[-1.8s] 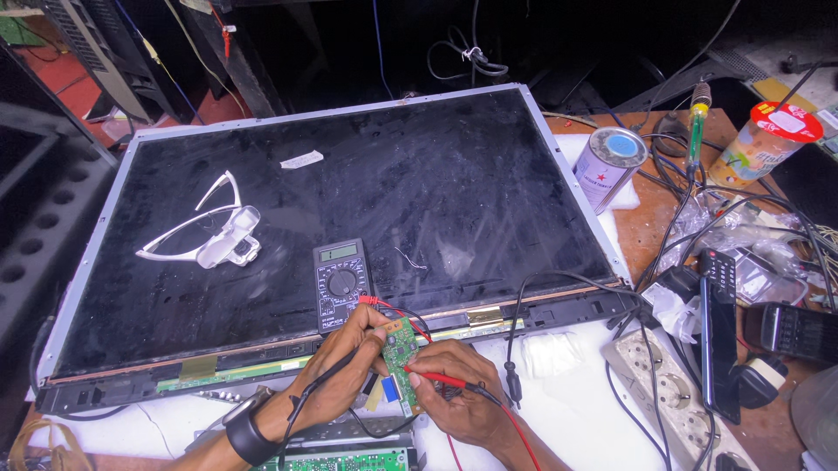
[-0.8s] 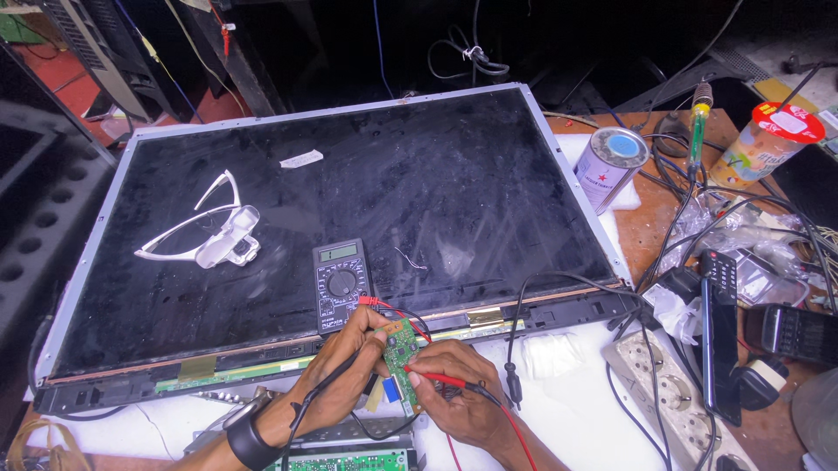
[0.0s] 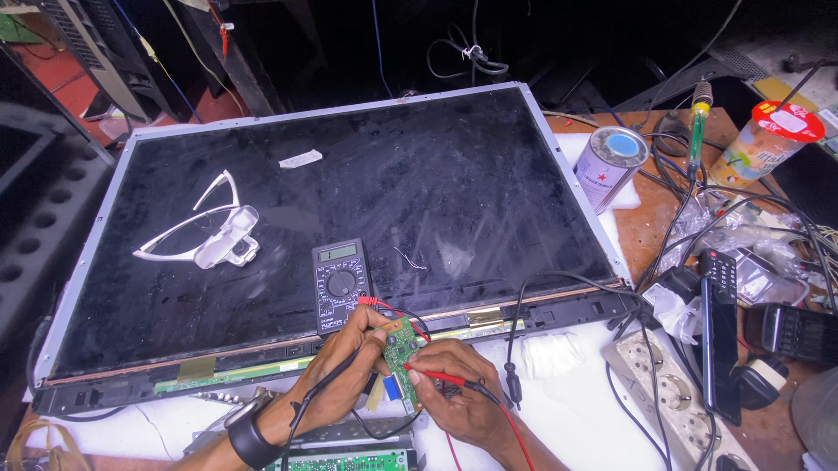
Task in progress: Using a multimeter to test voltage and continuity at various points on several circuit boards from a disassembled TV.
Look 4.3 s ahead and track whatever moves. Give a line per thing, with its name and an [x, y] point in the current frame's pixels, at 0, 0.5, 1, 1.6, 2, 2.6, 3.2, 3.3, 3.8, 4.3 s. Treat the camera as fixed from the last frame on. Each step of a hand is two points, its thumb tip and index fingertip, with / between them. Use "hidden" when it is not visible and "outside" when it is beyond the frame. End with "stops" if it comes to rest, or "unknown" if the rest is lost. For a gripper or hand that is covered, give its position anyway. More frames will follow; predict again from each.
black multimeter probe: [335, 370] [336, 371] [335, 372] [336, 371] [336, 373] [337, 371] [331, 382] [330, 382] [327, 380] [323, 383]
left hand: [381, 331]/[391, 338] [383, 330]/[392, 337] [382, 331]/[389, 339] [381, 331]/[387, 341] [380, 332]/[388, 342] [381, 330]/[388, 343] [384, 361]/[403, 337] stops

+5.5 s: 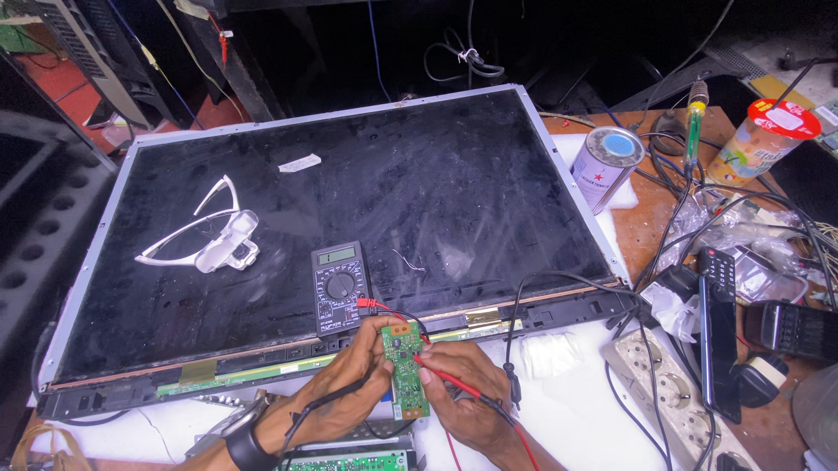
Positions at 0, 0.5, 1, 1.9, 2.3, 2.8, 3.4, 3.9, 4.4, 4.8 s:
small green circuit board: [406, 370] [412, 376] [413, 377] [414, 377] [414, 377] [415, 377] [414, 377] [423, 382] [419, 394] [417, 391]
red multimeter probe: [453, 379] [457, 370] [458, 373] [460, 373] [460, 373] [460, 374] [459, 373] [471, 375] [473, 377] [470, 370]
black multimeter probe: [337, 394] [353, 402] [356, 406] [357, 407] [357, 408] [358, 408] [358, 408] [364, 412] [328, 418] [322, 385]
left hand: [389, 359]/[406, 327] [396, 374]/[414, 334] [401, 372]/[415, 336] [401, 373]/[417, 336] [404, 373]/[418, 337] [403, 374]/[418, 336] [403, 372]/[418, 339] [411, 381]/[425, 339] [382, 385]/[402, 324] [384, 361]/[417, 348]
right hand: [424, 371]/[422, 359] [428, 361]/[426, 346] [429, 362]/[426, 348] [431, 362]/[428, 347] [430, 362]/[429, 349] [430, 362]/[429, 349] [430, 361]/[429, 349] [437, 362]/[437, 353] stops

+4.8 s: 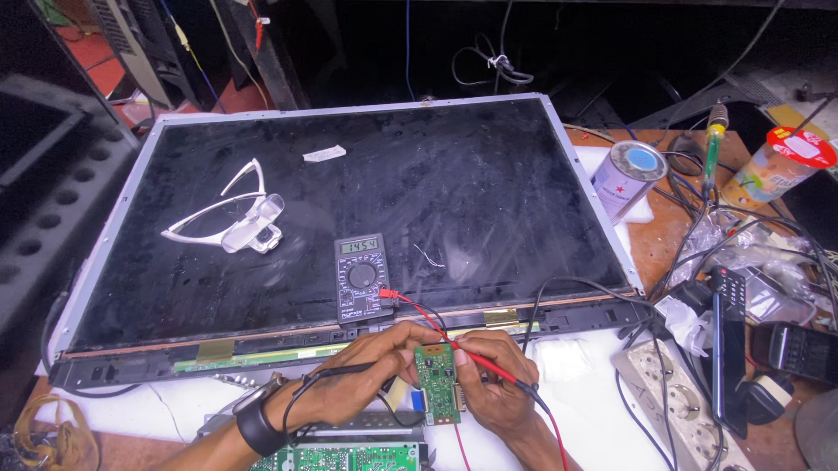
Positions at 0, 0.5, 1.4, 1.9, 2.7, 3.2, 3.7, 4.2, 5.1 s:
small green circuit board: [437, 383] [443, 383] [422, 357] stops
red multimeter probe: [491, 366] [493, 361] [476, 379] [474, 375] stops
black multimeter probe: [344, 370] [364, 367] [351, 360] [350, 355] [358, 363] stops
left hand: [408, 351]/[438, 341] [423, 344]/[427, 361] [404, 322]/[418, 327] [403, 318]/[418, 332] [404, 325]/[423, 327] stops
right hand: [459, 353]/[461, 344] [461, 348]/[461, 340] [442, 366]/[440, 368] [440, 365]/[439, 365] [444, 364]/[442, 354] [448, 364]/[442, 362] stops

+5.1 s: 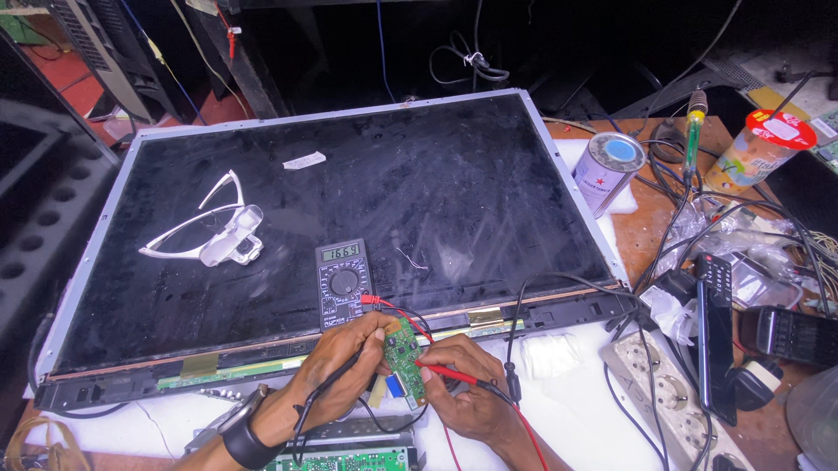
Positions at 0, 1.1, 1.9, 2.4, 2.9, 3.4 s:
small green circuit board: [405, 362] [404, 361] [404, 361] [404, 359] [404, 360] [417, 389]
red multimeter probe: [454, 374] [447, 381] [447, 381] [449, 381] [449, 382] [478, 389]
black multimeter probe: [338, 372] [339, 371] [339, 375] [339, 377] [339, 378] [330, 393]
left hand: [380, 330]/[403, 329] [381, 332]/[403, 328] [382, 333]/[404, 331] [381, 332]/[402, 328] [382, 332]/[402, 330] [389, 361]/[414, 338]
right hand: [424, 367]/[421, 365] [418, 372]/[412, 365] [418, 371]/[411, 366] [418, 371]/[413, 365] [417, 372]/[412, 366] [446, 371]/[444, 366]

